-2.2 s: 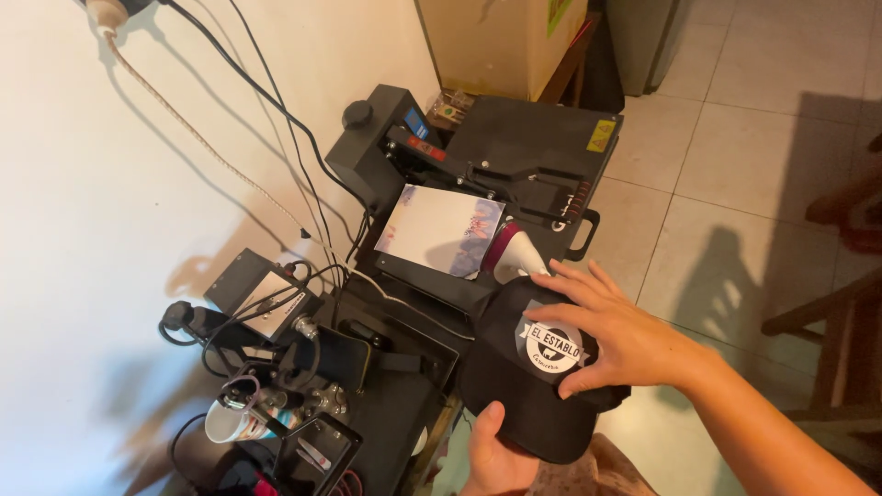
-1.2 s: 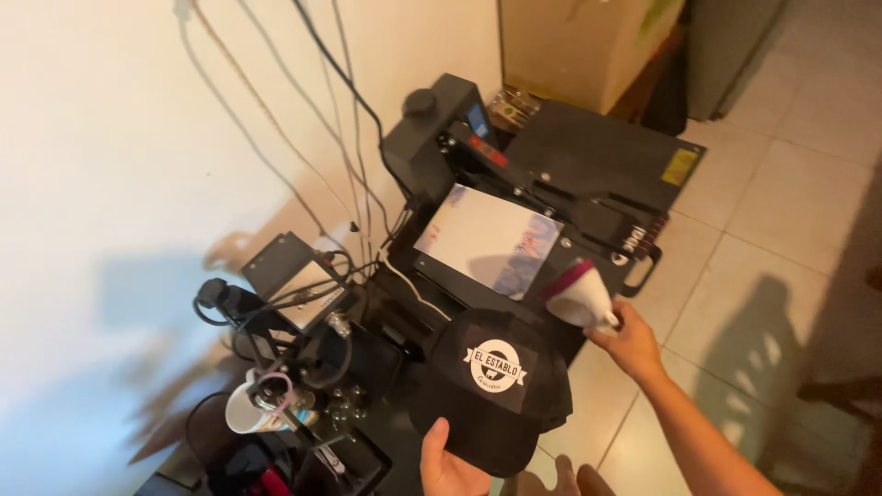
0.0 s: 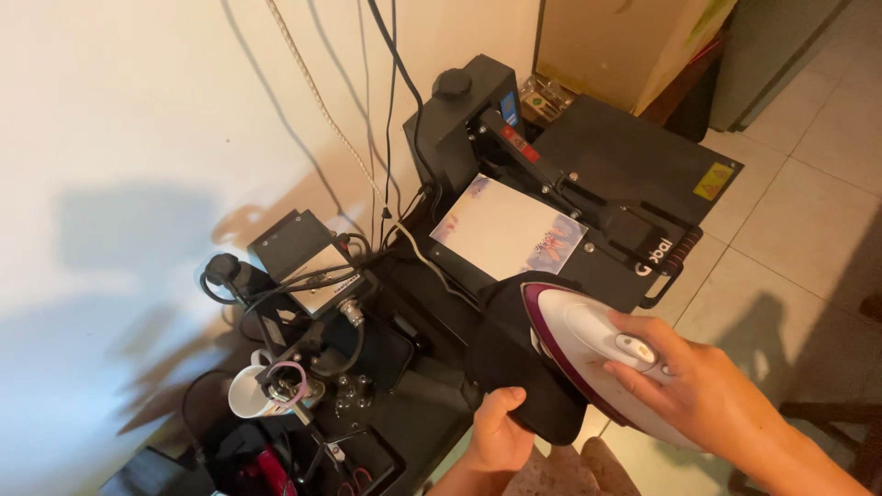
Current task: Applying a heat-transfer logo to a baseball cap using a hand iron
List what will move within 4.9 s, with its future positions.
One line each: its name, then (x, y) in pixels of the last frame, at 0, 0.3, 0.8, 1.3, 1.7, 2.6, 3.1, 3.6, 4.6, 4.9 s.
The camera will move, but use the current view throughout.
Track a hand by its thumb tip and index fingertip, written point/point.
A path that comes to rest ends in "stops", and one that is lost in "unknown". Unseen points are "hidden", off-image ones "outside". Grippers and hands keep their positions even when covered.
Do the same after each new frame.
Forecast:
black baseball cap with white logo: (521, 355) (528, 357) (546, 383) (564, 395) (550, 379) (542, 371) (565, 396) (559, 398) (526, 366) (525, 365)
white and purple clothes iron: (606, 358) (610, 362) (601, 362) (587, 353) (599, 362) (618, 365) (608, 360) (590, 356) (606, 375) (610, 372)
left hand: (521, 389)/(541, 358) (530, 404)/(538, 365) (546, 425)/(556, 392) (548, 423)/(566, 378) (533, 405)/(559, 353) (538, 418)/(535, 370) (553, 435)/(563, 388) (544, 430)/(556, 387) (502, 404)/(512, 364) (516, 415)/(513, 360)
right hand: (613, 377)/(615, 324) (616, 378)/(616, 330) (576, 345)/(577, 307) (549, 332)/(556, 303) (589, 354)/(591, 310) (593, 351)/(596, 313) (563, 330)/(563, 298) (548, 328)/(550, 296) (618, 385)/(616, 336) (607, 375)/(606, 330)

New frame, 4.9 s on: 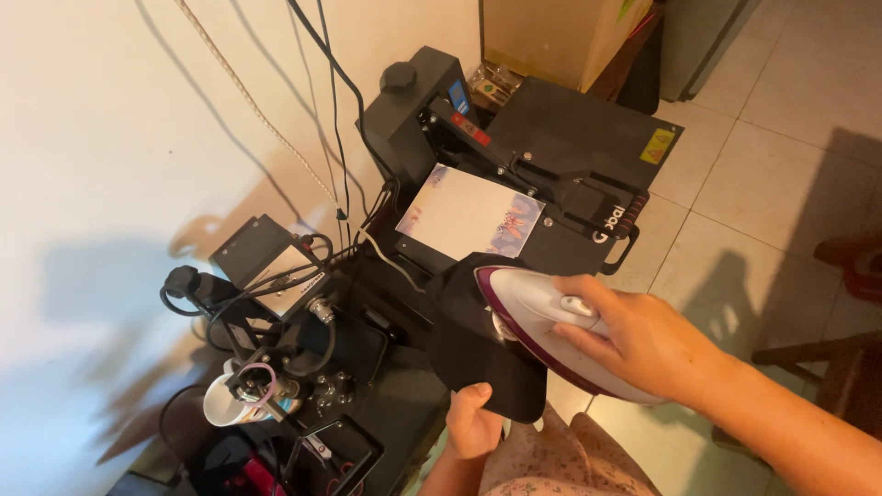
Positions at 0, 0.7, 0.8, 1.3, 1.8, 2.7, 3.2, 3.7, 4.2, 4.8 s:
black baseball cap with white logo: (492, 338) (517, 371) (520, 372) (519, 370) (515, 366) (482, 343) (466, 316) (480, 319) (490, 324) (491, 324)
white and purple clothes iron: (565, 331) (552, 331) (553, 329) (549, 329) (538, 325) (553, 338) (627, 367) (682, 342) (602, 336) (583, 331)
left hand: (488, 386)/(481, 335) (515, 407)/(519, 364) (516, 408)/(521, 364) (514, 406)/(520, 361) (504, 397)/(517, 351) (460, 386)/(467, 337) (414, 383)/(426, 323) (433, 392)/(449, 321) (459, 403)/(470, 327) (480, 402)/(495, 356)
right hand: (562, 334)/(559, 292) (512, 305)/(516, 278) (512, 302)/(515, 278) (509, 302)/(514, 276) (512, 312)/(517, 278) (567, 350)/(562, 305) (642, 380)/(647, 339) (705, 380)/(736, 319) (633, 385)/(632, 325) (604, 379)/(605, 316)

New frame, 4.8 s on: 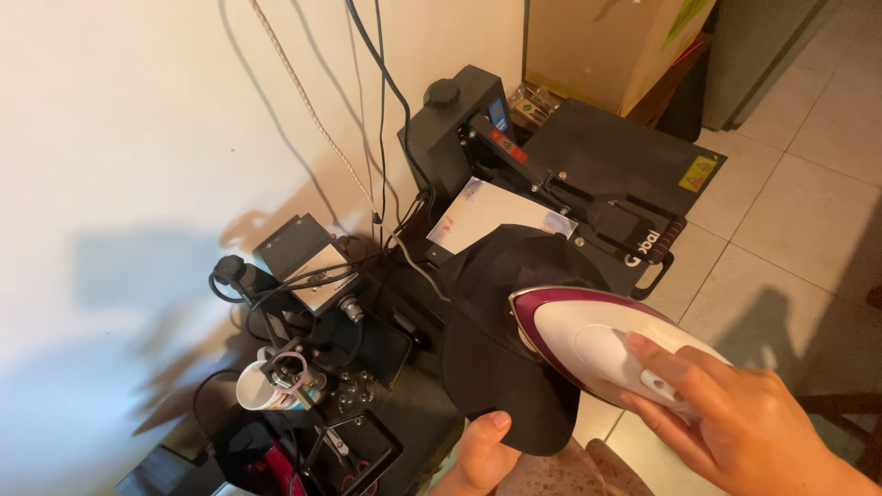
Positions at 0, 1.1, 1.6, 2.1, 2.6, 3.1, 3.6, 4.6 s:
black baseball cap with white logo: (518, 339) (524, 357) (536, 373) (489, 347) (496, 343) (490, 341) (497, 340) (499, 339)
white and purple clothes iron: (615, 353) (575, 332) (551, 296) (695, 322) (679, 360) (678, 370) (639, 370) (637, 371)
left hand: (502, 416)/(521, 371) (522, 423)/(531, 349) (519, 420)/(542, 374) (446, 404)/(455, 347) (434, 397)/(454, 344) (438, 406)/(446, 343) (458, 406)/(454, 341) (452, 406)/(458, 347)
right hand: (633, 404)/(639, 339) (575, 375)/(577, 313) (546, 330)/(548, 272) (698, 318)/(736, 298) (697, 368)/(713, 343) (695, 402)/(717, 362) (660, 422)/(661, 362) (658, 424)/(664, 367)

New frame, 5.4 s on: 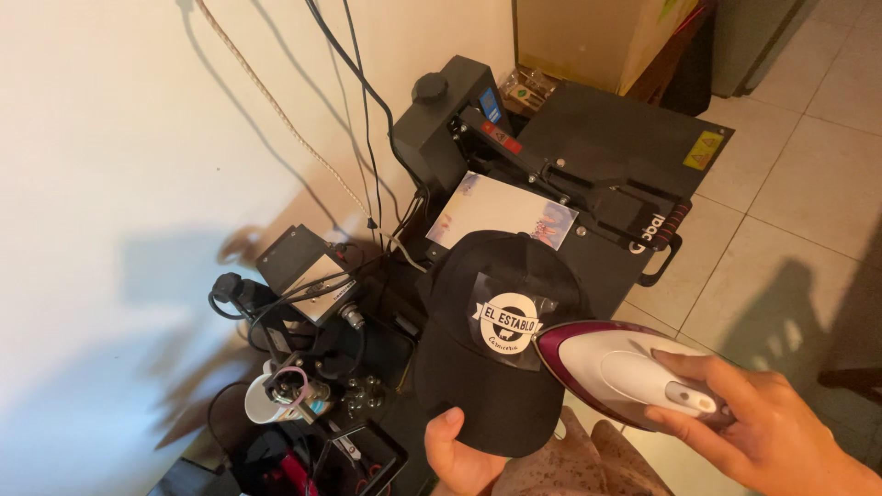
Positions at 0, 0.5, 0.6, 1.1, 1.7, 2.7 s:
black baseball cap with white logo: (499, 343) (500, 342) (498, 338) (453, 338) (442, 337) (499, 326)
white and purple clothes iron: (634, 372) (637, 358) (633, 349) (640, 344) (586, 278) (599, 287)
left hand: (448, 404)/(468, 345) (451, 409)/(472, 345) (447, 400)/(466, 342) (402, 394)/(421, 346) (379, 393)/(398, 350) (472, 390)/(467, 393)
right hand: (665, 420)/(668, 363) (665, 407)/(675, 354) (666, 394)/(681, 344) (651, 359)/(665, 331) (600, 307)/(613, 287) (600, 329)/(607, 292)

